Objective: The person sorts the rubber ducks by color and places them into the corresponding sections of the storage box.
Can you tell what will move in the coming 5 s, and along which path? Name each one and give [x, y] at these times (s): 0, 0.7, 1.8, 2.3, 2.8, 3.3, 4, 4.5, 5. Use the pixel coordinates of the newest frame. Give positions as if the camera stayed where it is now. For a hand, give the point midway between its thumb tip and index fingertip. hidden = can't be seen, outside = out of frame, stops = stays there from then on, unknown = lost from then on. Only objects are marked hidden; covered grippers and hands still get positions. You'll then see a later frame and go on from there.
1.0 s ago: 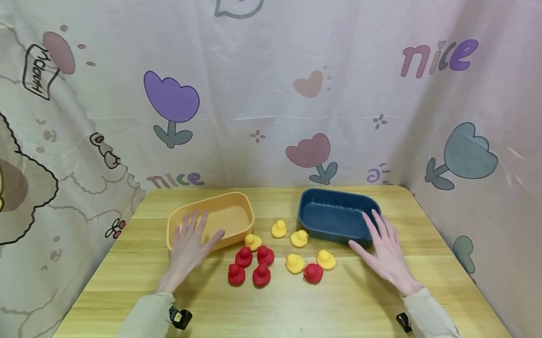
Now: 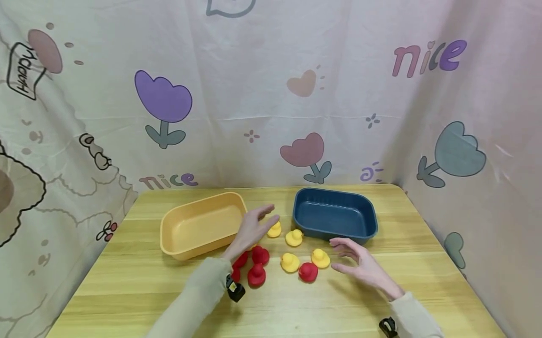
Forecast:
yellow rubber duck: [320, 259] [320, 259] [320, 259] [322, 256] [323, 236] [322, 221] [314, 218] [310, 220] [308, 223]
left hand: [272, 213] [288, 217] stops
right hand: [328, 256] [320, 260] [316, 263] [317, 260] [319, 240] [318, 224] [308, 221] [305, 223] [302, 225]

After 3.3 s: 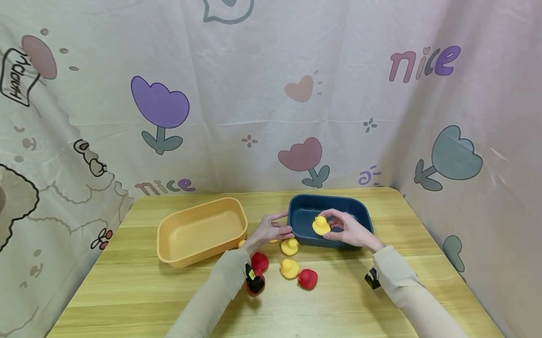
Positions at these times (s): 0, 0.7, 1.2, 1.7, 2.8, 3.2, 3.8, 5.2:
yellow rubber duck: [321, 225] [313, 222] [309, 225] [307, 228] stops
right hand: [317, 229] [307, 225] [304, 228] [301, 229] [300, 229] [300, 230] [305, 228] [281, 270]

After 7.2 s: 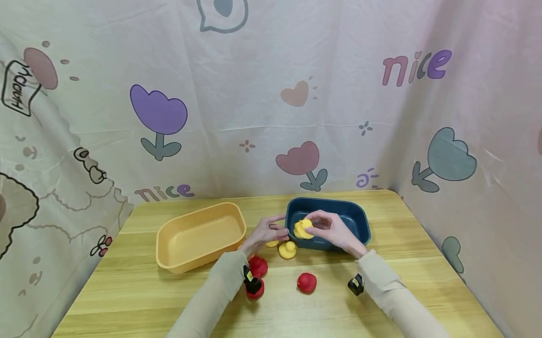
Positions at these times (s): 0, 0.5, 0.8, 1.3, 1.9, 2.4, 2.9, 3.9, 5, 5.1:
yellow rubber duck: [305, 228] [309, 211] [307, 209] [303, 214] [300, 218] [301, 218] [301, 218] [280, 211] stops
right hand: [300, 228] [303, 210] [301, 208] [296, 214] [294, 217] [295, 217] [296, 214] [302, 217] [302, 254] [302, 254]

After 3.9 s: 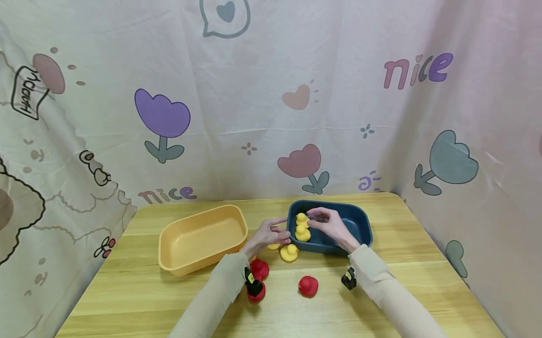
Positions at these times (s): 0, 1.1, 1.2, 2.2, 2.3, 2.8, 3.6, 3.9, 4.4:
dark blue plastic storage box: [329, 226] [329, 227] [329, 227] [308, 217] stops
yellow rubber duck: [289, 253] [289, 253] [289, 253] [289, 253] [289, 253] [290, 253] [296, 259] [298, 260] [300, 246]
left hand: [285, 228] [285, 228] [284, 228] [266, 225] [265, 227] stops
right hand: [304, 220] [304, 256] [303, 256] [292, 248] [292, 249] [289, 254] [293, 260] [295, 260] [298, 247]

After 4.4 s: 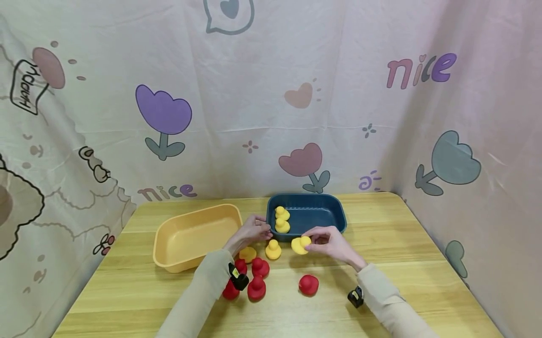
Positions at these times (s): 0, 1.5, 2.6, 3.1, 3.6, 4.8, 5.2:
yellow rubber duck: [301, 245] [306, 207] [301, 204] [301, 210] stops
right hand: [299, 246] [303, 207] [297, 204] [296, 210] stops

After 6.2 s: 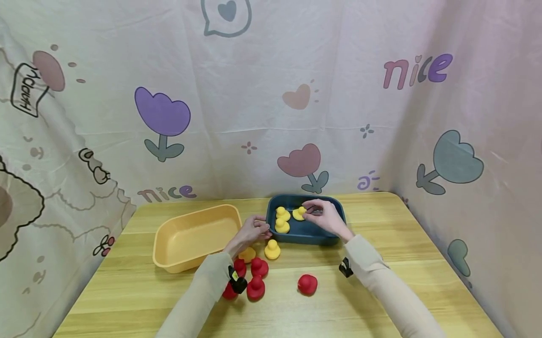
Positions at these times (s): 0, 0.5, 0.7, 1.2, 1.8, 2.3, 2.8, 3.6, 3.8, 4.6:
yellow rubber duck: [272, 250] [272, 250] [272, 250] [272, 250] [272, 255] [275, 262] [279, 265] [293, 249] [295, 241] [303, 223]
right hand: [298, 213] [289, 235] [284, 246] [275, 253] [269, 257] [270, 262] [273, 266] [289, 249] [293, 241] [300, 224]

